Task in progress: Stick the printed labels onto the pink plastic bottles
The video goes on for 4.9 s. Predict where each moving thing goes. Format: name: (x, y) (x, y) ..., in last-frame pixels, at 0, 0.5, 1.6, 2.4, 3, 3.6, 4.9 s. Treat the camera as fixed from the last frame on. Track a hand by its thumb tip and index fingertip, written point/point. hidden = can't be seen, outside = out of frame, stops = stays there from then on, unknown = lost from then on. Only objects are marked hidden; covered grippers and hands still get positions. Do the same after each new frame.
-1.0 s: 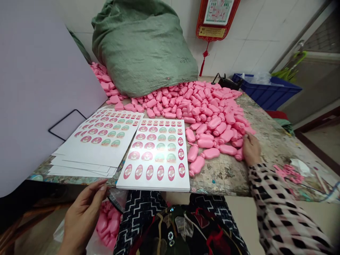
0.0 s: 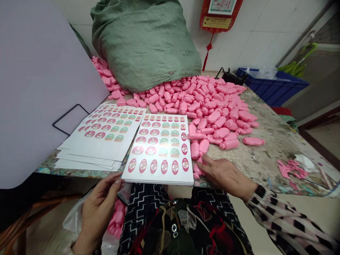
pink plastic bottle: (199, 169) (172, 183) (166, 134) (186, 129) (183, 130) (183, 131) (183, 135)
small thin metal picking tool: hidden hidden (188, 123) (190, 133) stops
left hand: (122, 181)/(121, 174) (174, 175)/(177, 163) (178, 158)/(174, 155) (189, 149)/(188, 141) stops
right hand: (208, 171)/(200, 167) (182, 176)/(180, 170) (187, 126)/(185, 126) (191, 132)/(191, 134) stops

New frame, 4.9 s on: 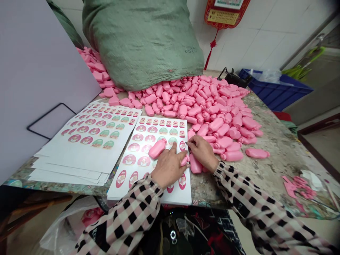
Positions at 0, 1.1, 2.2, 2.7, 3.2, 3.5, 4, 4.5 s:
pink plastic bottle: (184, 161) (184, 159) (168, 170) (172, 181) (172, 183) stops
oval pink printed label: (183, 145) (183, 145) (186, 160) (174, 184) (174, 186) stops
small thin metal picking tool: (189, 143) (187, 143) (193, 155) (185, 177) (184, 180) (184, 180) (183, 180) (185, 178)
left hand: (189, 165)/(187, 150) (189, 167)/(189, 153) (161, 152)/(178, 155) (165, 161)/(182, 163) (165, 164)/(184, 163) (165, 164)/(183, 162) (164, 164)/(183, 163) (181, 175)/(185, 164)
right hand: (190, 142)/(189, 145) (186, 142)/(189, 144) (193, 157)/(196, 157) (183, 180)/(185, 182) (181, 183)/(184, 184) (181, 182)/(184, 183) stops

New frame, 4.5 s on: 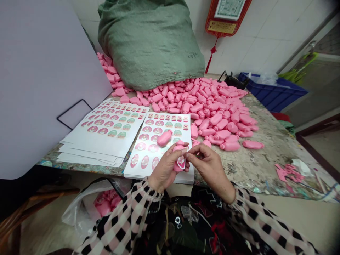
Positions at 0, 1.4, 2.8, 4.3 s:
small thin metal picking tool: (189, 152) (190, 155) (191, 158) (178, 158)
left hand: (186, 149)/(189, 144) (182, 149)/(188, 147) (169, 143)/(185, 148) (110, 209)/(98, 206)
right hand: (187, 153)/(189, 157) (183, 161)/(187, 156) (181, 161)/(183, 152) (176, 159)/(171, 155)

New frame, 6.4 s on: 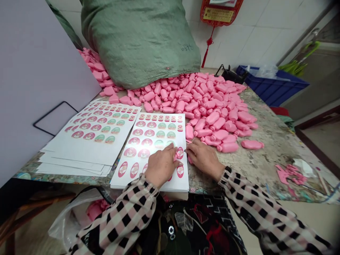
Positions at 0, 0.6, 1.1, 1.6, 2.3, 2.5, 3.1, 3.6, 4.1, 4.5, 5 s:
small thin metal picking tool: (186, 150) (186, 150) (187, 150) (186, 147) (186, 155) (187, 156) (186, 158) (187, 153) stops
right hand: (188, 150)/(189, 151) (188, 150)/(188, 151) (189, 152)/(188, 152) (187, 148)/(187, 148) (187, 156)/(188, 158) (187, 157)/(187, 158) (187, 160)/(187, 161) (188, 154)/(188, 155) (184, 150)/(188, 153) stops

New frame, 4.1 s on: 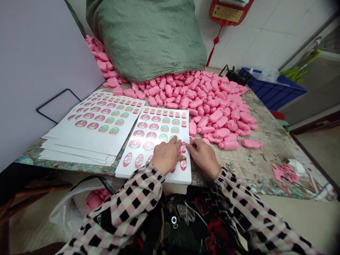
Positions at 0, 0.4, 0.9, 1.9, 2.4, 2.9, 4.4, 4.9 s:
pink plastic bottle: hidden hidden hidden (176, 159) (177, 159) (177, 159) (186, 161) (135, 181)
oval pink printed label: (183, 147) (183, 148) (183, 147) (180, 159) (178, 160) (178, 161) (186, 165) (134, 179)
small thin metal picking tool: (189, 145) (190, 145) (190, 146) (190, 155) (188, 157) (187, 158) (195, 147) (200, 142)
left hand: (184, 158)/(182, 141) (185, 158)/(183, 140) (185, 159)/(184, 139) (170, 139)/(185, 146) (173, 139)/(186, 146) (168, 139)/(187, 146) (183, 152)/(188, 150) (143, 174)/(139, 164)
right hand: (188, 144)/(191, 148) (188, 145)/(191, 147) (188, 145)/(191, 147) (187, 157)/(190, 159) (184, 158)/(188, 161) (184, 158)/(188, 161) (192, 153)/(190, 146) (199, 149)/(203, 144)

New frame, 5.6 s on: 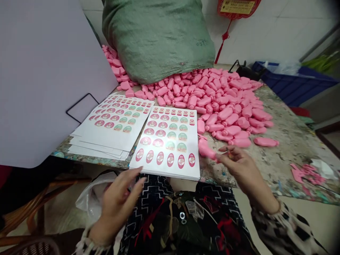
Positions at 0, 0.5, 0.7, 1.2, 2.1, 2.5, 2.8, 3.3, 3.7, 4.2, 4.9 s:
pink plastic bottle: (133, 186) (124, 195) (121, 199) (121, 199) (121, 199) (121, 199) (121, 199) (121, 199) (121, 199) (121, 199) hidden
pink plastic bottle: (208, 152) (179, 170) (187, 167) (189, 167) (188, 168) (188, 168) (188, 169) (188, 169) (188, 168) (188, 168) (186, 164)
oval pink printed label: (133, 185) (124, 195) (120, 199) (120, 199) (120, 199) (120, 199) (120, 199) (120, 199) (120, 199) (120, 199) hidden
small thin metal picking tool: (225, 152) (202, 156) (200, 155) (200, 154) (201, 159) (200, 164) (200, 166) (199, 164) (200, 159) (198, 152) (201, 157)
left hand: (143, 182)/(143, 168) (182, 170)/(182, 173) (190, 172)/(190, 164) (189, 173)/(190, 159) unknown
right hand: (216, 154)/(219, 151) (204, 158)/(202, 159) (202, 155)/(200, 157) (200, 154)/(200, 156) (200, 161)/(201, 162) (201, 165)/(200, 168) (200, 167)/(199, 169) (200, 165)/(199, 168) (202, 159)/(200, 162) (199, 154)/(199, 156) (200, 158)/(201, 160)

